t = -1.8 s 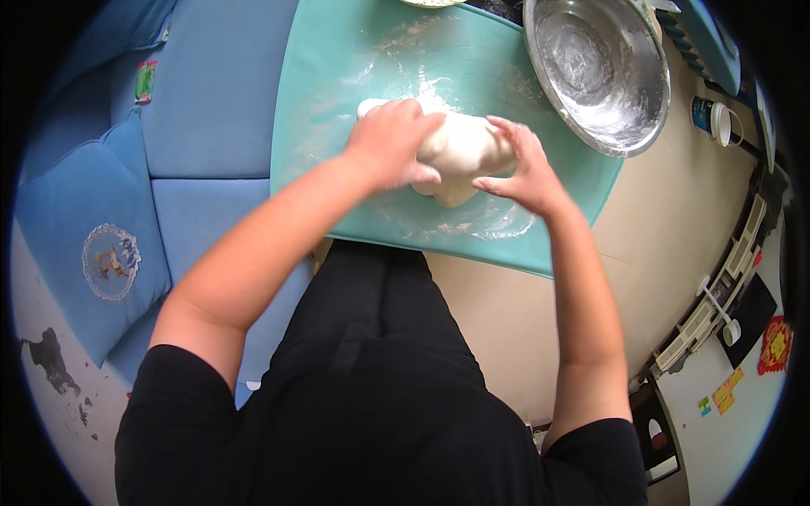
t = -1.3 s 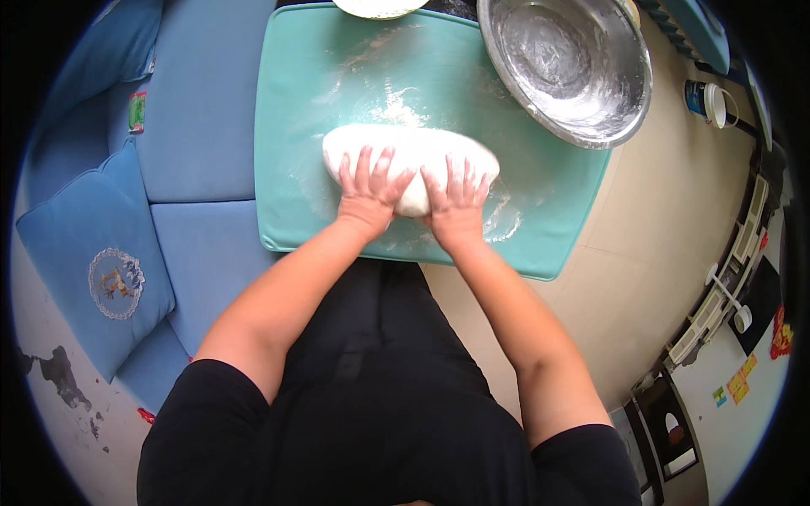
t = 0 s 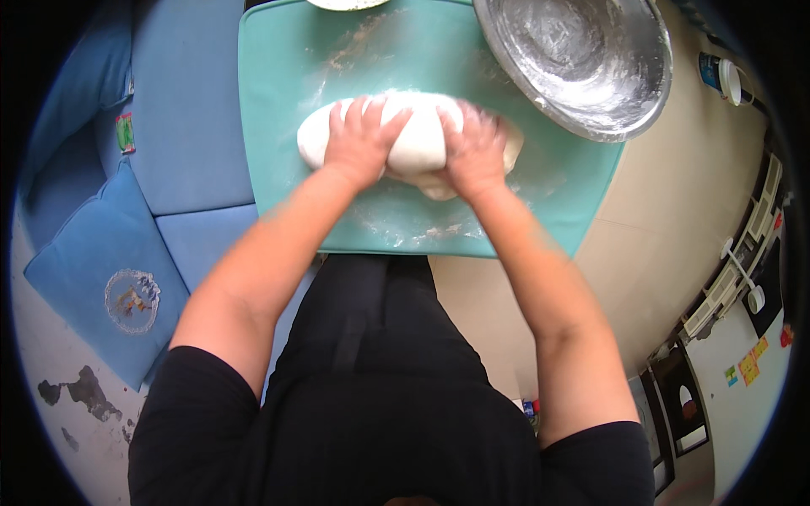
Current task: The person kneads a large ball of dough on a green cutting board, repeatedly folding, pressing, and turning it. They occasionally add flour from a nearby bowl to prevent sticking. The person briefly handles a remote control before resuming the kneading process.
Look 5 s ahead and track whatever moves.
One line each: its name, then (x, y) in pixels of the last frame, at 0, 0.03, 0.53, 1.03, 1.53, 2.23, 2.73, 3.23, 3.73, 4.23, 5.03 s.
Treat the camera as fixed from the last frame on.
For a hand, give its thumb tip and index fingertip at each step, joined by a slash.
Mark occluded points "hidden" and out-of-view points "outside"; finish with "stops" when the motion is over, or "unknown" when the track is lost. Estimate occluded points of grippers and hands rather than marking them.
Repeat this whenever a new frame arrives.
large white dough: (413, 139) (412, 135) (417, 132) (406, 169) (419, 115) (407, 108) (432, 171) (425, 163) (429, 129) (424, 127) (408, 182)
left hand: (390, 159)/(408, 108) (389, 156)/(407, 97) (392, 155)/(411, 91) (395, 187)/(418, 164) (411, 107)/(427, 52) (342, 129)/(321, 91) (442, 234)/(446, 196) (418, 155)/(417, 130) (432, 87)/(421, 59) (444, 49)/(421, 29) (412, 211)/(411, 194)
right hand: (432, 160)/(435, 108) (434, 151)/(437, 99) (435, 162)/(447, 91) (421, 213)/(428, 164) (429, 118)/(467, 53) (472, 145)/(495, 110) (442, 224)/(436, 208) (417, 158)/(428, 131) (439, 91)/(446, 69) (448, 51)/(457, 45) (415, 208)/(417, 175)

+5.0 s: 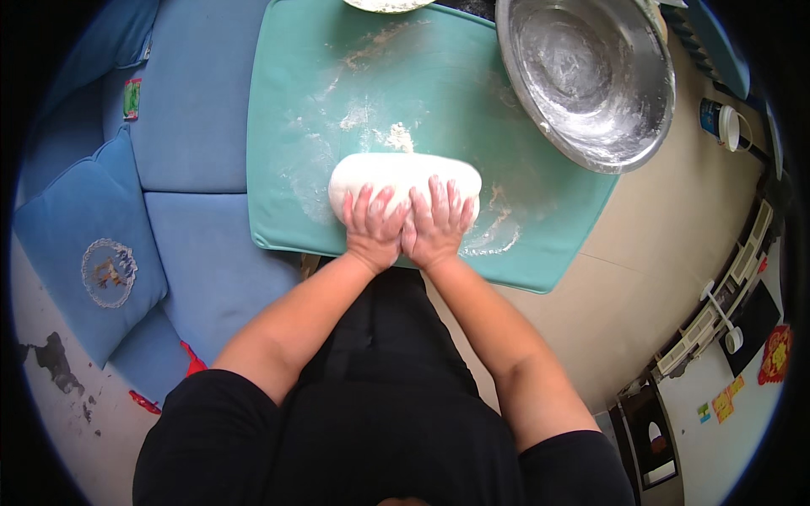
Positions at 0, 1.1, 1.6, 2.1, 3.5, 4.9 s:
large white dough: (405, 192) (407, 191) (408, 161) (415, 122) (418, 139) (407, 192)
left hand: (404, 222)/(407, 204) (410, 196)/(414, 167) (400, 183)/(401, 145) (419, 87)/(424, 56) (435, 107)/(437, 78) (360, 159)/(336, 127)
right hand: (407, 219)/(415, 187) (427, 191)/(433, 164) (403, 184)/(410, 149) (427, 85)/(436, 64) (442, 112)/(455, 90) (486, 190)/(512, 175)

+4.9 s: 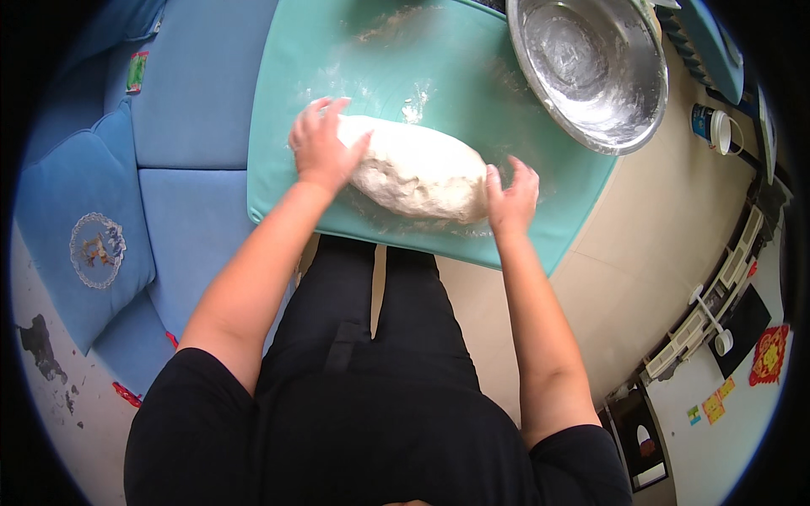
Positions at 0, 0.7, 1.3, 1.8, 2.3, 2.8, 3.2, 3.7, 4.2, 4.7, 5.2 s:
large white dough: (411, 168) (389, 156) (380, 159) (379, 158) (363, 182) (372, 200) (372, 195) (375, 195) (377, 194) (380, 156) (376, 149)
left hand: (367, 133)/(345, 100) (330, 244)/(348, 217) (426, 67)/(423, 64) (416, 182)/(418, 146) (367, 235)/(368, 213) (357, 259)/(366, 247) (359, 254)/(371, 239) (366, 249)/(379, 236) (368, 246)/(378, 236) (400, 144)/(406, 107) (381, 43)/(373, 44)
right hand: (488, 170)/(514, 158) (475, 168)/(481, 145) (411, 113)/(408, 96) outside (407, 55)/(407, 53) (487, 146)/(484, 136) (434, 96)/(428, 91) outside (383, 111)/(392, 101) (401, 169)/(407, 157) (416, 87)/(431, 88)

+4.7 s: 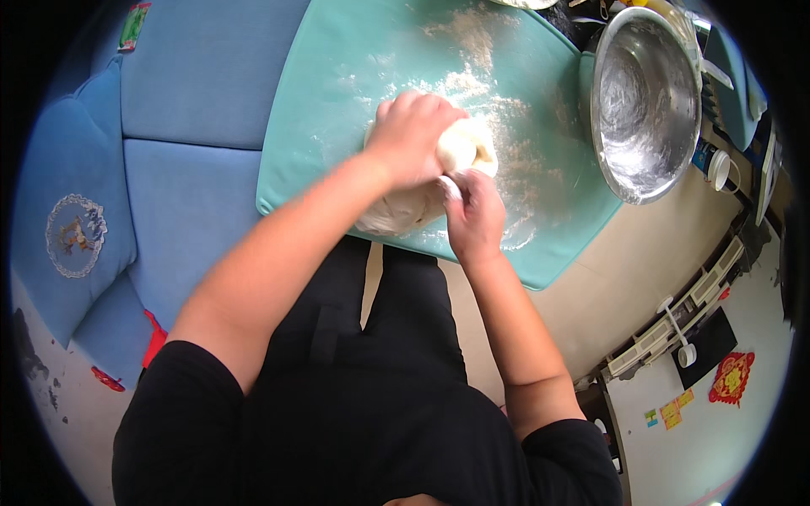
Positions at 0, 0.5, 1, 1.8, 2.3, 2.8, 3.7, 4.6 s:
large white dough: (424, 167) (423, 161) (422, 185) (460, 148) (433, 168) (459, 117) (446, 173) (459, 189)
left hand: (445, 157)/(459, 118) (453, 44)/(436, 40) (395, 235)/(429, 195) (445, 161)/(443, 98) (388, 207)/(426, 163) (445, 91)/(479, 47) (415, 189)/(445, 158) (431, 223)/(462, 175)
right hand: (446, 186)/(454, 175) (483, 106)/(494, 109) (410, 240)/(440, 189) (490, 177)/(511, 112) (423, 209)/(433, 173) (488, 124)/(505, 67) (448, 209)/(461, 166) (453, 232)/(483, 178)

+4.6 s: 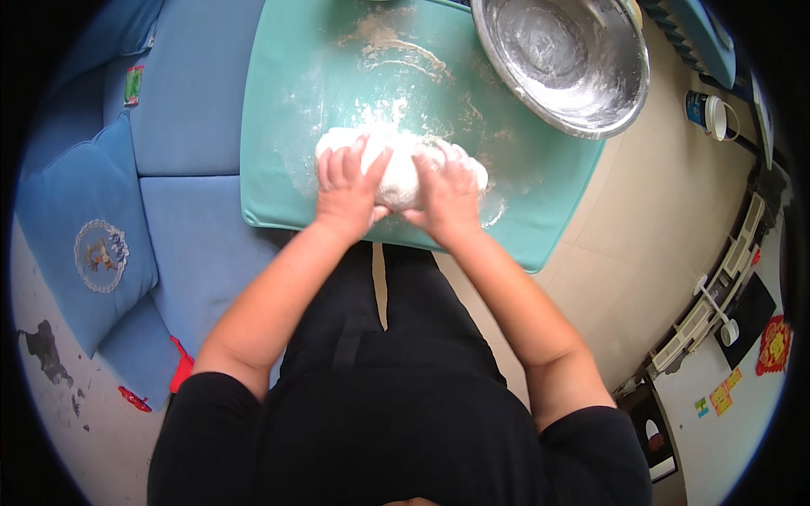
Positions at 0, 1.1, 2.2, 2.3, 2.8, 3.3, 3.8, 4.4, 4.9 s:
large white dough: (400, 168) (403, 112) (403, 131) (392, 127) (387, 120) (394, 114) (386, 121) (400, 185) (399, 145)
left hand: (385, 207)/(391, 151) (354, 132)/(336, 117) (407, 106)/(414, 88) (402, 105)/(411, 88) (403, 96)/(418, 78) (409, 65)/(420, 55) (337, 101)/(339, 103) (386, 188)/(379, 168) (398, 123)/(397, 97)
right hand: (408, 212)/(419, 153) (449, 171)/(476, 118) (414, 144)/(442, 128) (387, 155)/(411, 128) (381, 152)/(390, 119) (395, 137)/(409, 104) (419, 144)/(449, 127) (407, 185)/(418, 164) (401, 136)/(411, 111)

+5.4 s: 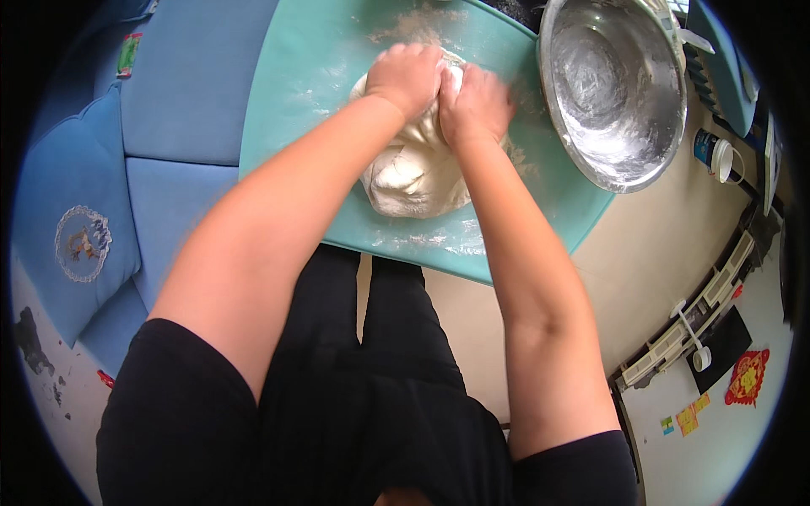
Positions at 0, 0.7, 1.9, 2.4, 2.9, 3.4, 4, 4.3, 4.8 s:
large white dough: (420, 137) (415, 178) (409, 188) (423, 132) (429, 112) (413, 192) (398, 207) stops
left hand: (441, 66)/(435, 61) (395, 204)/(422, 177) (385, 216)/(400, 181) (389, 130)/(426, 88) (418, 103)/(435, 56) (383, 249)/(395, 208) (361, 116)/(361, 83) (405, 43)/(429, 11) (352, 190)/(383, 168)
right hand: (446, 76)/(464, 81) (429, 217)/(429, 176) (412, 222)/(410, 186) (440, 141)/(446, 93) (453, 114)/(465, 65) (431, 249)/(437, 213) (382, 244)/(395, 209) stops

